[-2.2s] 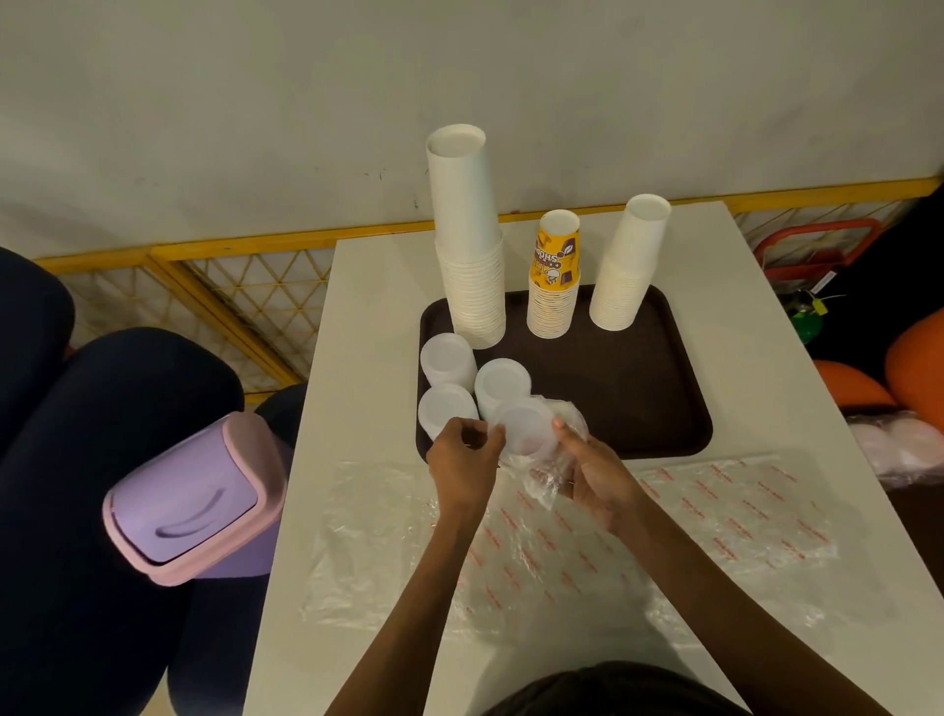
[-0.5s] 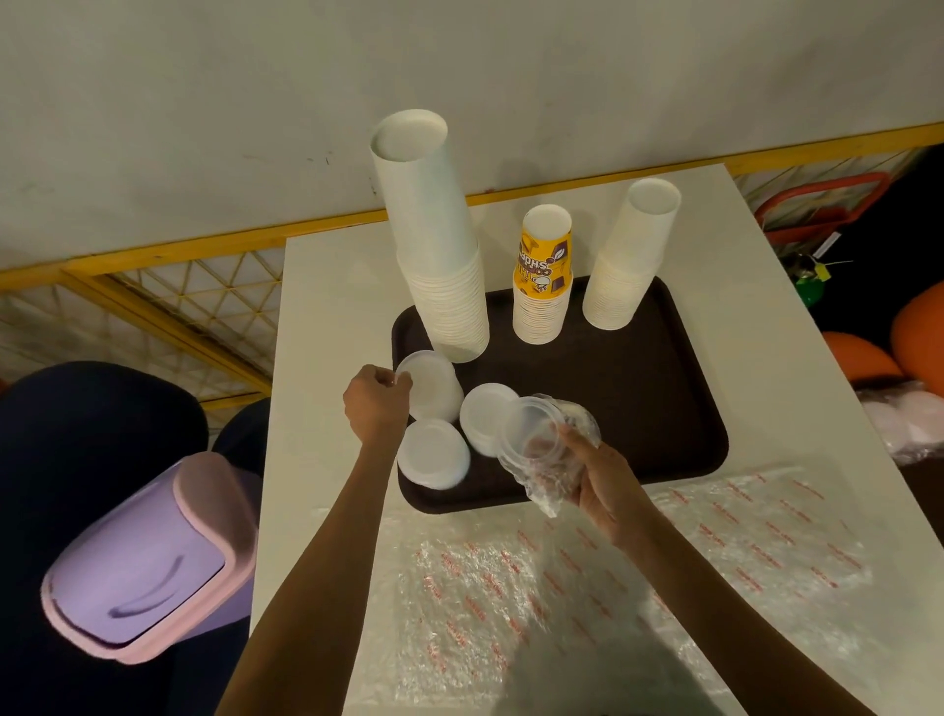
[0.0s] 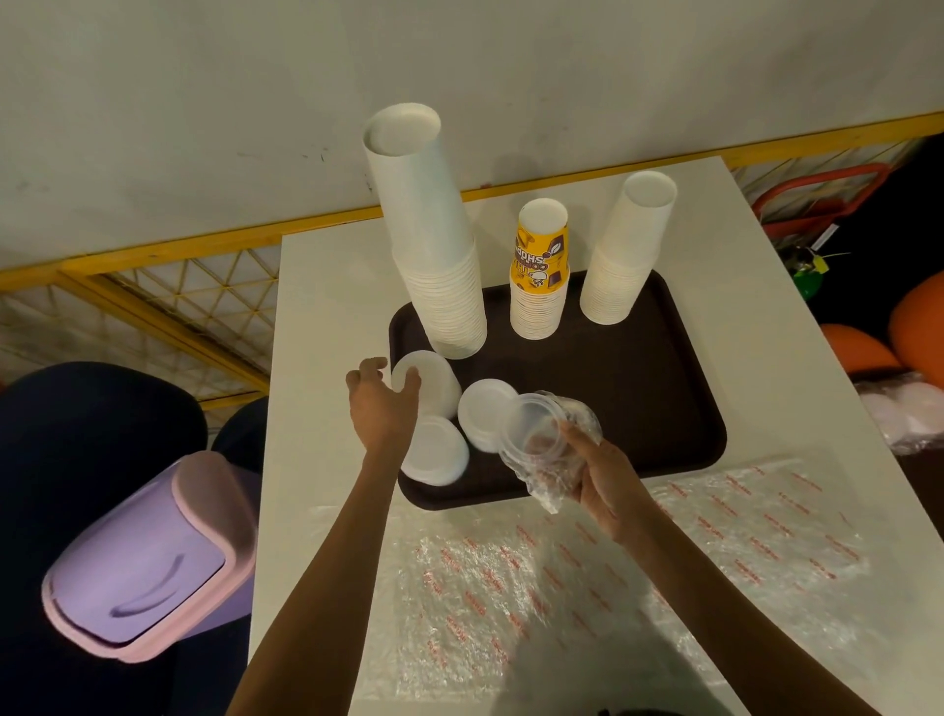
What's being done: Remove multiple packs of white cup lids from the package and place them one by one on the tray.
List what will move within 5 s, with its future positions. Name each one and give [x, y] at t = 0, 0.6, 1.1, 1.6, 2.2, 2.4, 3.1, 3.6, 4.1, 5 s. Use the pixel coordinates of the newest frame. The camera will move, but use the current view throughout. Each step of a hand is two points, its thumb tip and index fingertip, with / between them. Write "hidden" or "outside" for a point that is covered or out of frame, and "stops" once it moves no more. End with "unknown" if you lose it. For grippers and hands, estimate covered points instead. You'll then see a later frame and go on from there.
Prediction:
white plastic cup lid: [531, 427] [501, 450] [470, 451] [453, 441] [426, 451] [427, 451] [425, 459] [412, 497] stops
clear plastic lid bag: [553, 458] [530, 476] [513, 479] [517, 481] [523, 477] [523, 477] [525, 476] [539, 484] [558, 493] [559, 485]
left hand: [411, 366]/[382, 360] [479, 449]/[469, 450] [435, 441]/[438, 446] [424, 427]/[426, 432] [401, 440]/[384, 433] [402, 439]/[385, 436] [440, 434]/[407, 415] [481, 455]/[500, 452] [535, 464]/[520, 476] [536, 485]/[537, 483]
right hand: [556, 421]/[544, 418] [526, 437]/[518, 433] [524, 448]/[514, 442] [527, 447]/[519, 443] [528, 447]/[522, 442] [528, 448]/[521, 444] [525, 450]/[521, 441] [558, 468]/[515, 438] [546, 459]/[531, 439] [558, 467]/[542, 454]

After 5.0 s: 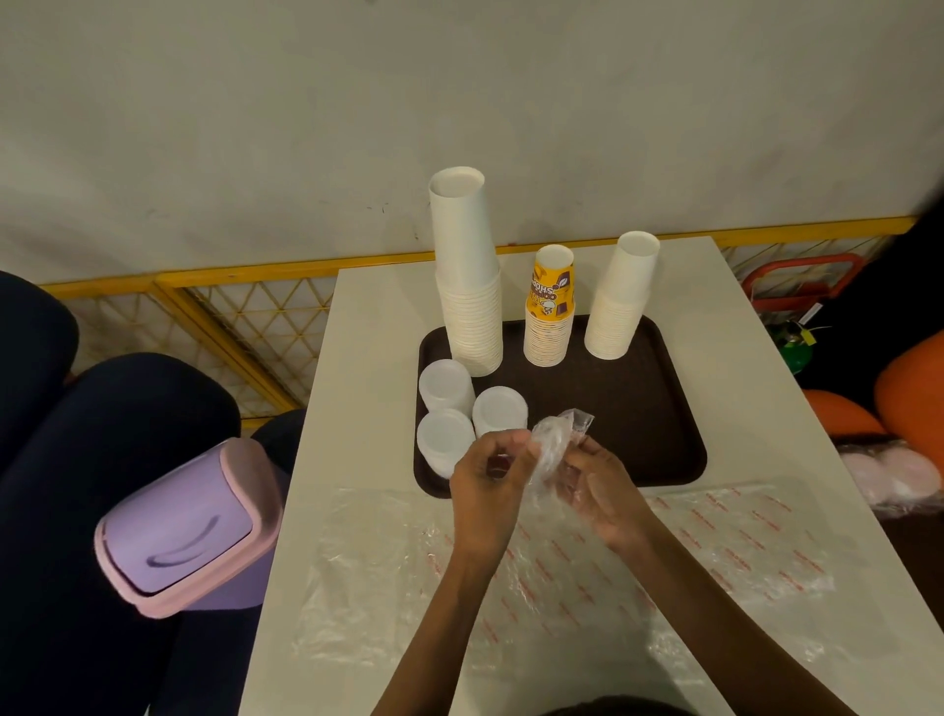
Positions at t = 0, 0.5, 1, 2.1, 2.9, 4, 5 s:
clear plastic lid bag: [552, 450] [547, 443] [544, 447] [572, 452] [575, 432] [569, 442] [533, 421]
left hand: [533, 441]/[533, 436] [471, 406]/[488, 417] [467, 384]/[476, 400] [519, 409]/[499, 379] [514, 389]/[517, 382] [572, 363]/[572, 351] [467, 340]/[466, 359]
right hand: [552, 444]/[540, 431] [597, 449]/[586, 430] [592, 400]/[592, 358] [606, 374]/[616, 350] [639, 341]/[658, 329] [572, 355]/[588, 320] [619, 356]/[597, 371]

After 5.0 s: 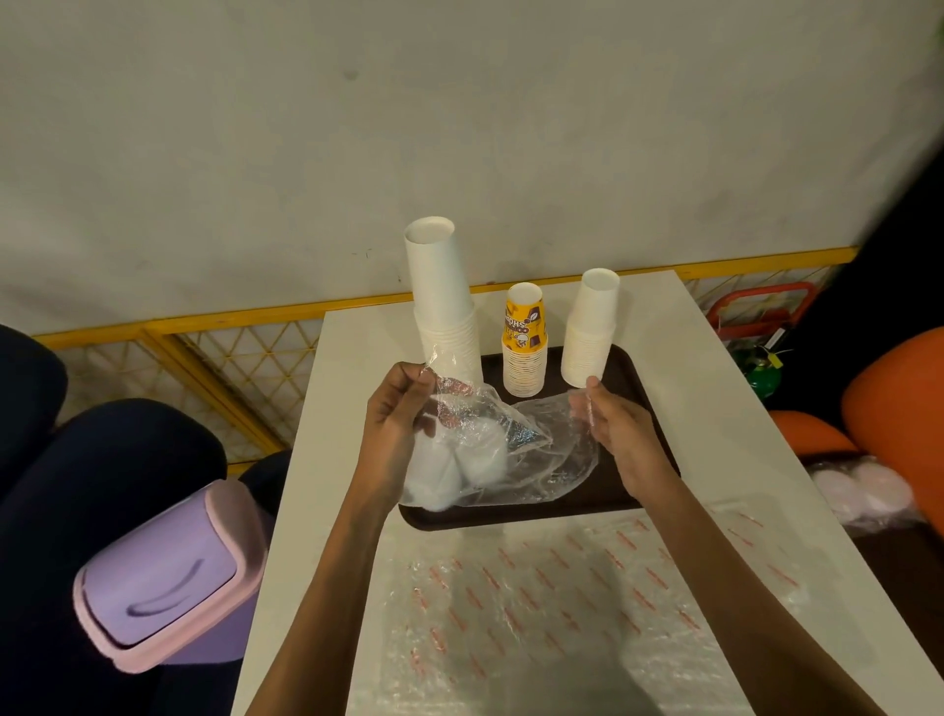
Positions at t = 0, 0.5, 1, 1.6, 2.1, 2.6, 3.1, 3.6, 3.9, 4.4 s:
clear plastic lid bag: [504, 446] [498, 429] [496, 465] [508, 474] [527, 553] [513, 593] [501, 602] [501, 613] [503, 612] [510, 614]
left hand: [437, 371]/[438, 388] [368, 397]/[379, 399] [396, 445]/[407, 448] [379, 446]/[385, 455] [439, 530]/[434, 537] [414, 588]/[414, 597] [437, 567]/[440, 557] [459, 583]/[455, 552] [480, 584]/[469, 554] [480, 588]/[466, 548]
right hand: [583, 382]/[564, 397] [604, 391]/[558, 418] [574, 432]/[565, 445] [616, 440]/[603, 490] [620, 531]/[594, 518] [579, 551]/[584, 540] [503, 572]/[494, 545] [498, 568]/[490, 552] [485, 573]/[484, 549] [511, 587]/[516, 548]

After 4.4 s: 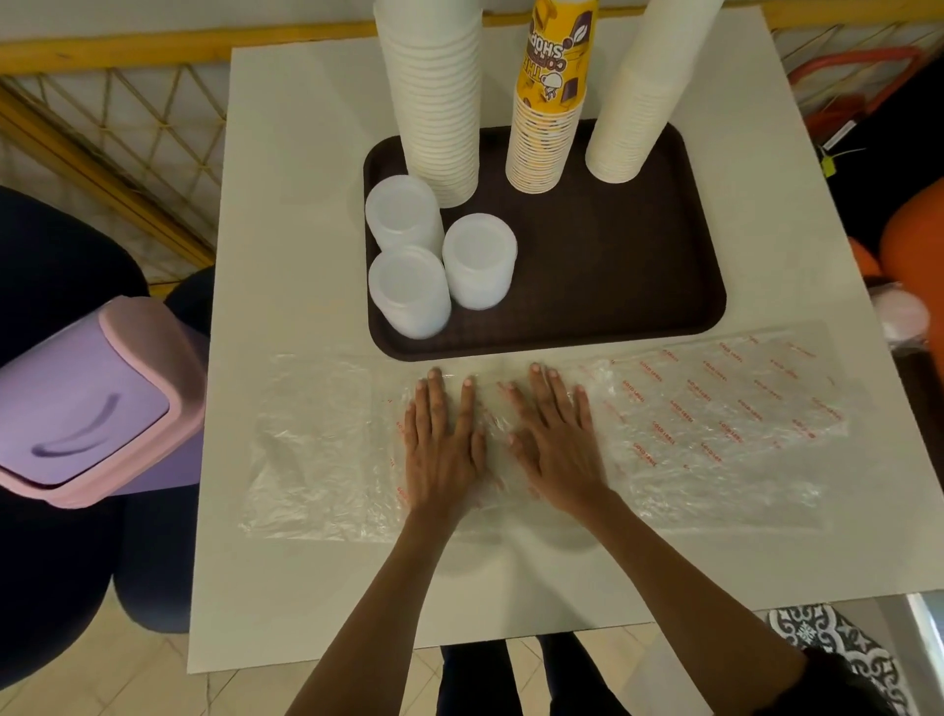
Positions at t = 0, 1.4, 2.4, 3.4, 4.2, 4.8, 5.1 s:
clear plastic lid bag: [499, 440] [496, 415] stops
bagged pack of white lids: [859, 323] [859, 323] [859, 323] [838, 327] outside outside outside
left hand: [475, 422]/[457, 379] [708, 367]/[708, 311] outside [864, 307]/[835, 291] outside outside outside
right hand: [512, 421]/[515, 380] [746, 336]/[740, 317] outside [861, 338]/[851, 350] outside outside outside

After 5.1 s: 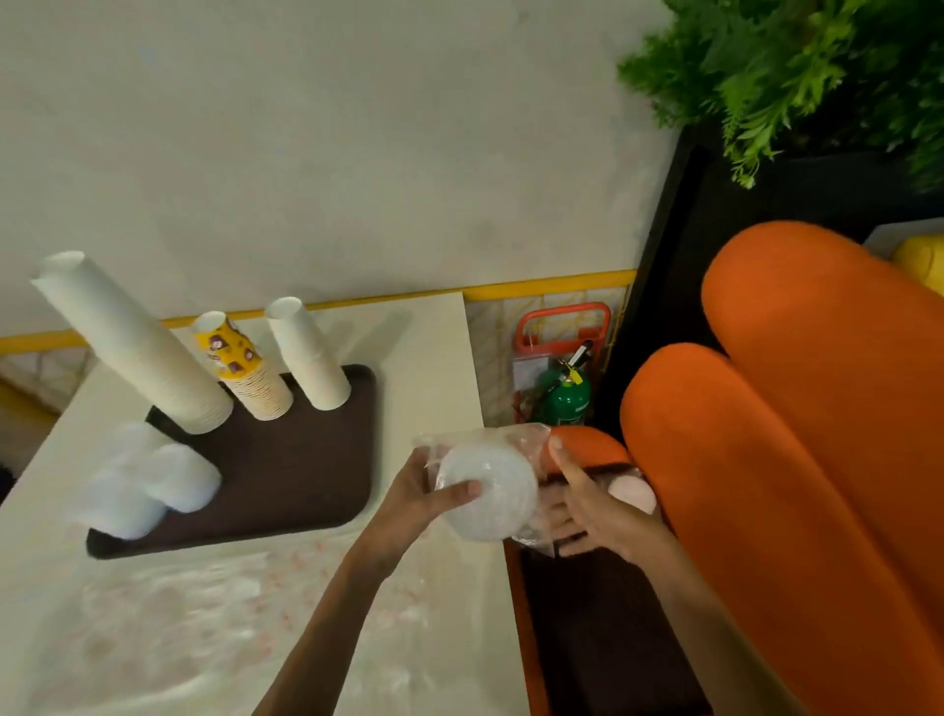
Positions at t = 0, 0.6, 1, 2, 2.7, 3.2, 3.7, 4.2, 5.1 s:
bagged pack of white lids: [488, 489] [271, 534] [211, 516] [200, 508] [154, 457] [142, 437] [130, 415] [131, 422] [96, 434]
left hand: [487, 485]/[466, 444] [265, 536]/[276, 485] [199, 528]/[210, 479] [144, 388]/[152, 373] [83, 382]/[141, 362] unknown
right hand: [539, 444]/[520, 504] [329, 358]/[294, 367] [269, 405]/[276, 405] [185, 519]/[229, 464] [143, 455]/[170, 394] unknown

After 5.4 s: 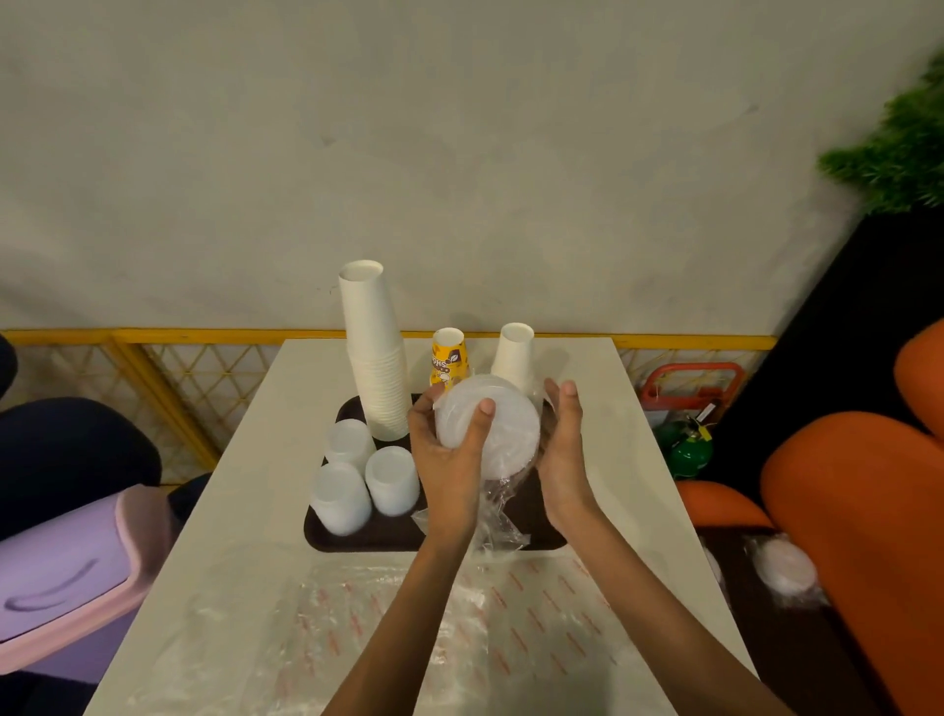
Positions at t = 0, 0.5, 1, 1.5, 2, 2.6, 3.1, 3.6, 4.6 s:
bagged pack of white lids: [487, 428] [523, 428] [532, 439] [533, 451] [544, 462] [546, 472] stops
left hand: [484, 400]/[441, 381] [520, 440]/[471, 400] [560, 451]/[494, 407] [568, 483]/[507, 426] [523, 447]/[517, 416] [527, 473]/[524, 426] [528, 474]/[523, 434] [520, 469]/[517, 428] [522, 463]/[512, 459]
right hand: [559, 385]/[527, 382] [554, 393]/[540, 398] [581, 398]/[532, 403] [541, 420]/[516, 423] [529, 448]/[519, 424] [530, 458]/[523, 430] [527, 461]/[523, 431] [516, 460]/[522, 431] [529, 452]/[556, 445]

